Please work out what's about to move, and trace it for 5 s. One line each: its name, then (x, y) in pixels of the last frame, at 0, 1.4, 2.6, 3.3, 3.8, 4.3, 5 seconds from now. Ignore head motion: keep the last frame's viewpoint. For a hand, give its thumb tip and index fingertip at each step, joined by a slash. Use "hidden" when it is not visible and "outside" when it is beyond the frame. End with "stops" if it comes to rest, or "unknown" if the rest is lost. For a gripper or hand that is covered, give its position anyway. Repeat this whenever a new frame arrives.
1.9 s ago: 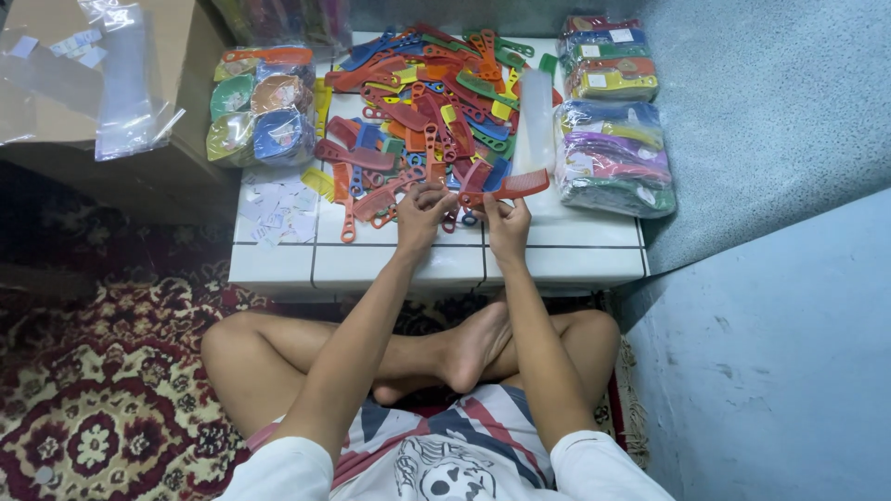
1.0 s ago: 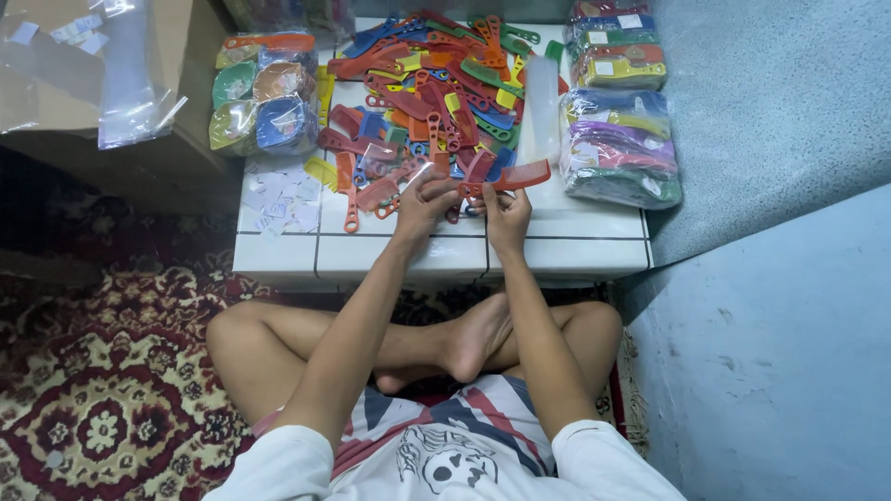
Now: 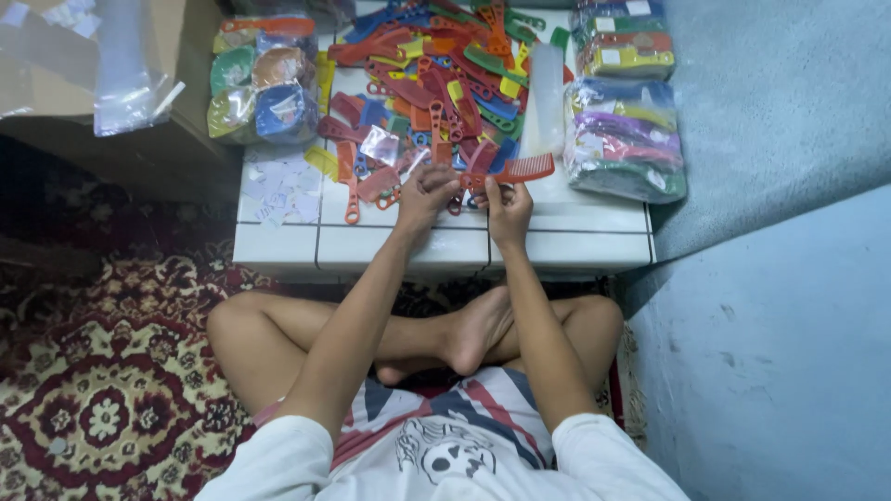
red-orange comb: (510, 173) (513, 178) (471, 188) (458, 177) (452, 165) (446, 165) (436, 161)
clear plastic sleeve: (394, 153) (406, 158) (402, 152) (421, 158) (429, 154) stops
left hand: (459, 182)/(445, 165) (453, 174)/(441, 167) (441, 171)/(432, 163) (457, 177)/(448, 175) stops
right hand: (488, 178)/(492, 180) (489, 179)/(491, 175) (517, 180)/(521, 182) (470, 187)/(482, 180) (476, 183)/(476, 181) (470, 185)/(468, 194) (478, 182)/(477, 180)

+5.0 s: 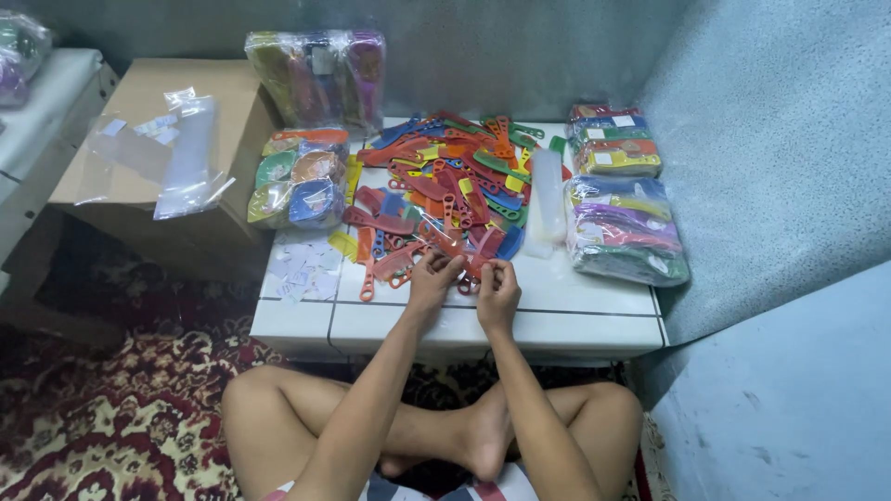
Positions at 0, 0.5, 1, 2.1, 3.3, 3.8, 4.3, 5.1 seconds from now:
red-orange comb: (448, 246) (450, 248) (450, 250) (448, 258) (443, 257) (433, 255) (435, 258) (444, 269)
clear plastic sleeve: (441, 239) (445, 245) (448, 247) (446, 257) (440, 255) (430, 254) (434, 258) (442, 268)
left hand: (463, 257)/(454, 250) (470, 265)/(459, 257) (472, 265)/(463, 261) (446, 247)/(452, 246) (459, 256)/(460, 254) (464, 259)/(463, 259) (468, 263)/(465, 265) (465, 261)/(458, 249)

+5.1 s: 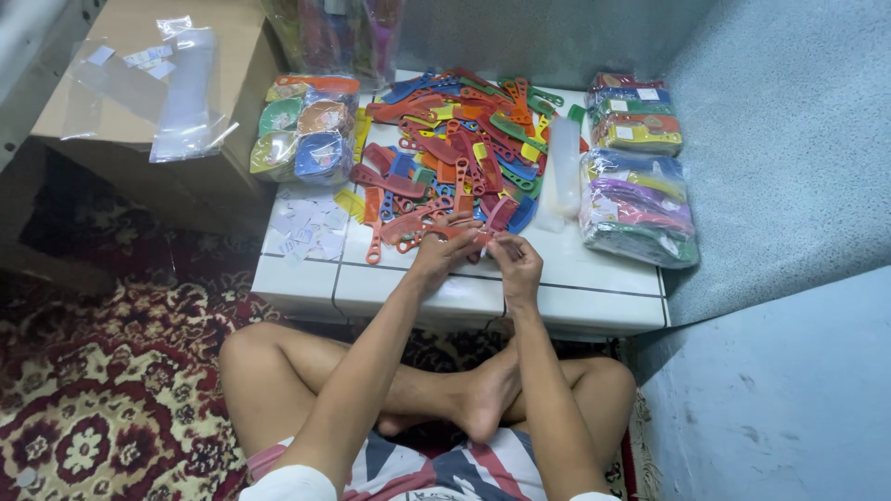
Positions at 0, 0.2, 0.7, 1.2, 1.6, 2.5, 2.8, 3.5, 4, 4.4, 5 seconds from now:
red-orange comb: (455, 234) (449, 228) (492, 200) (371, 100) (317, 89) (318, 81) stops
clear plastic sleeve: (454, 232) (448, 227) (491, 197) (368, 99) (317, 89) (318, 81) stops
clear plastic sleeve: hidden hidden hidden hidden hidden hidden (557, 150) (559, 157) (471, 217) (454, 213) (429, 203)
left hand: (478, 227)/(470, 214) (481, 227)/(473, 213) (492, 240)/(478, 221) (479, 251)/(466, 207) (478, 245)/(469, 207) (487, 242)/(468, 205) (490, 241)/(467, 203) (490, 239)/(467, 202) (472, 227)/(466, 204) (434, 209)/(433, 198) (446, 211)/(435, 200)
right hand: (492, 242)/(498, 235) (483, 246)/(507, 221) (515, 232)/(528, 224) (414, 103)/(417, 91) (346, 79)/(362, 57) (427, 117)/(436, 89) (538, 188)/(556, 159) (543, 192)/(541, 189) (478, 224)/(468, 221) (478, 220)/(471, 210) (472, 216)/(473, 211)

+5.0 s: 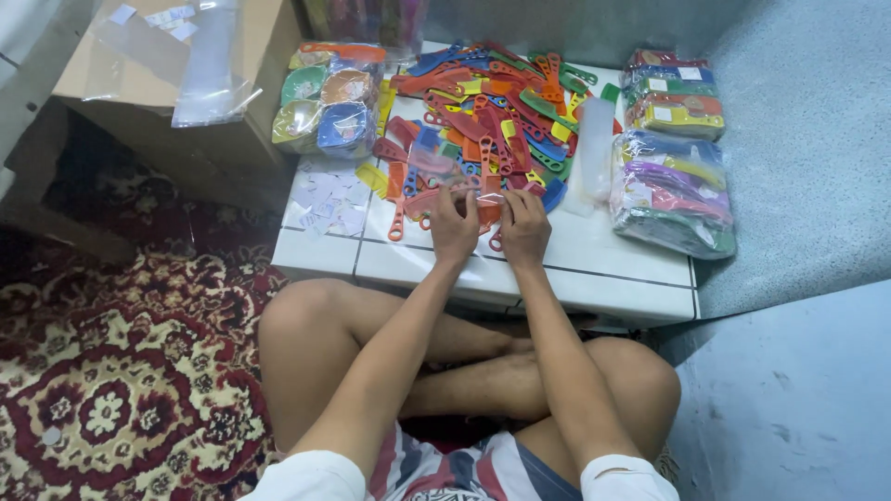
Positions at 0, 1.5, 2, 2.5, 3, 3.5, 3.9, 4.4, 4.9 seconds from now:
orange comb: hidden (503, 179) (523, 229) (516, 224) (519, 213) (506, 212) (502, 212) (497, 214) (485, 200)
clear plastic sleeve: (457, 181) (461, 189) (457, 189) (419, 178) (438, 180) (441, 182) (440, 179) (438, 175) (446, 183)
left hand: (474, 190)/(464, 177) (474, 193)/(456, 180) (478, 197)/(460, 172) (463, 191)/(449, 168) (473, 194)/(443, 166) (467, 188)/(448, 170) (463, 185)/(444, 172) (475, 194)/(455, 177) (475, 196)/(459, 183)
right hand: (501, 196)/(501, 191) (502, 193)/(511, 182) (509, 231)/(504, 229) (513, 229)/(524, 234) (515, 222)/(525, 199) (513, 230)/(508, 211) (511, 231)/(504, 209) (509, 232)/(502, 207) (509, 223)/(514, 204)

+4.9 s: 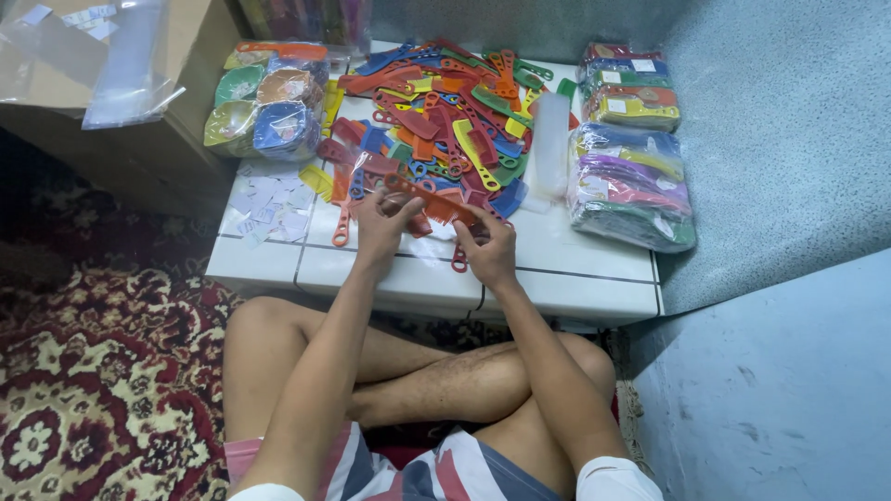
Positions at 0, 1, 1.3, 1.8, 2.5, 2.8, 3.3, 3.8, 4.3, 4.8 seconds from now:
orange comb: (432, 202) (443, 185) (440, 190) (449, 191) (445, 183) (437, 183) (430, 176) (452, 183) (430, 166) (343, 40)
clear plastic sleeve: (390, 185) (438, 178) (439, 187) (448, 192) (444, 187) (437, 186) (430, 180) (450, 185) (430, 168) (356, 42)
left hand: (421, 198)/(406, 184) (446, 217)/(410, 178) (458, 233)/(437, 174) (452, 232)/(453, 192) (425, 210)/(434, 193) (430, 214)/(430, 188) (424, 210)/(423, 198) (435, 212)/(443, 201) (436, 206)/(430, 193) (351, 44)/(346, 34)
right hand: (458, 225)/(462, 205) (460, 221)/(460, 208) (453, 223)/(455, 214) (449, 223)/(460, 228) (446, 229)/(444, 206) (446, 231)/(445, 202) (443, 235)/(440, 208) (450, 232)/(449, 206) (453, 236)/(460, 195) (455, 233)/(457, 202)

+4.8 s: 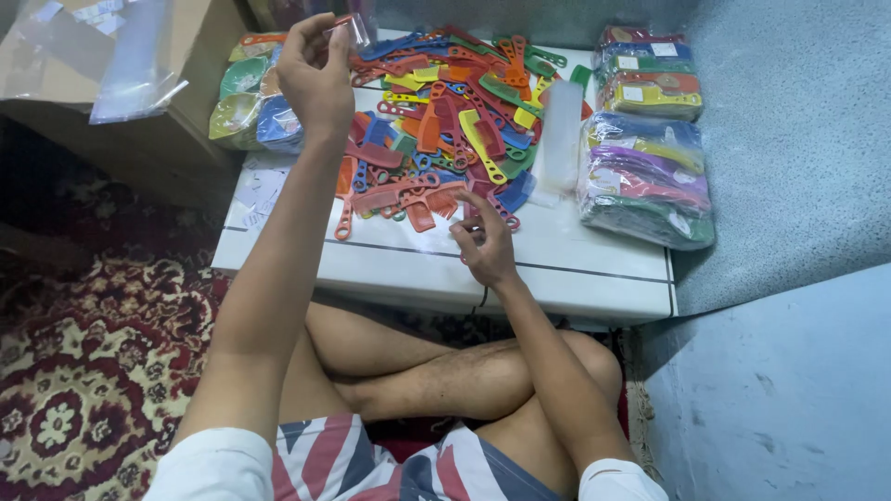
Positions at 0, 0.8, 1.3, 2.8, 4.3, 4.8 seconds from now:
orange comb: (338, 28) (276, 16) (276, 16) (276, 16) (291, 34) (286, 36)
clear plastic sleeve: (351, 29) (277, 16) (277, 16) (277, 16) (294, 34) (286, 36)
dark orange comb: hidden hidden hidden (445, 197) (428, 200) (464, 185)
clear plastic sleeve: hidden hidden (560, 130) (436, 131) (339, 54) (337, 77)
left hand: (342, 31)/(337, 21) (425, 164)/(423, 144) (423, 191)/(428, 182) (432, 191)/(437, 175) (360, 41)/outside (369, 92)/(332, 70)
right hand: (455, 227)/(458, 195) (469, 215)/(468, 201) (537, 206)/(543, 166) (458, 209)/(452, 191) (464, 201)/(463, 191) (486, 189)/(485, 185)

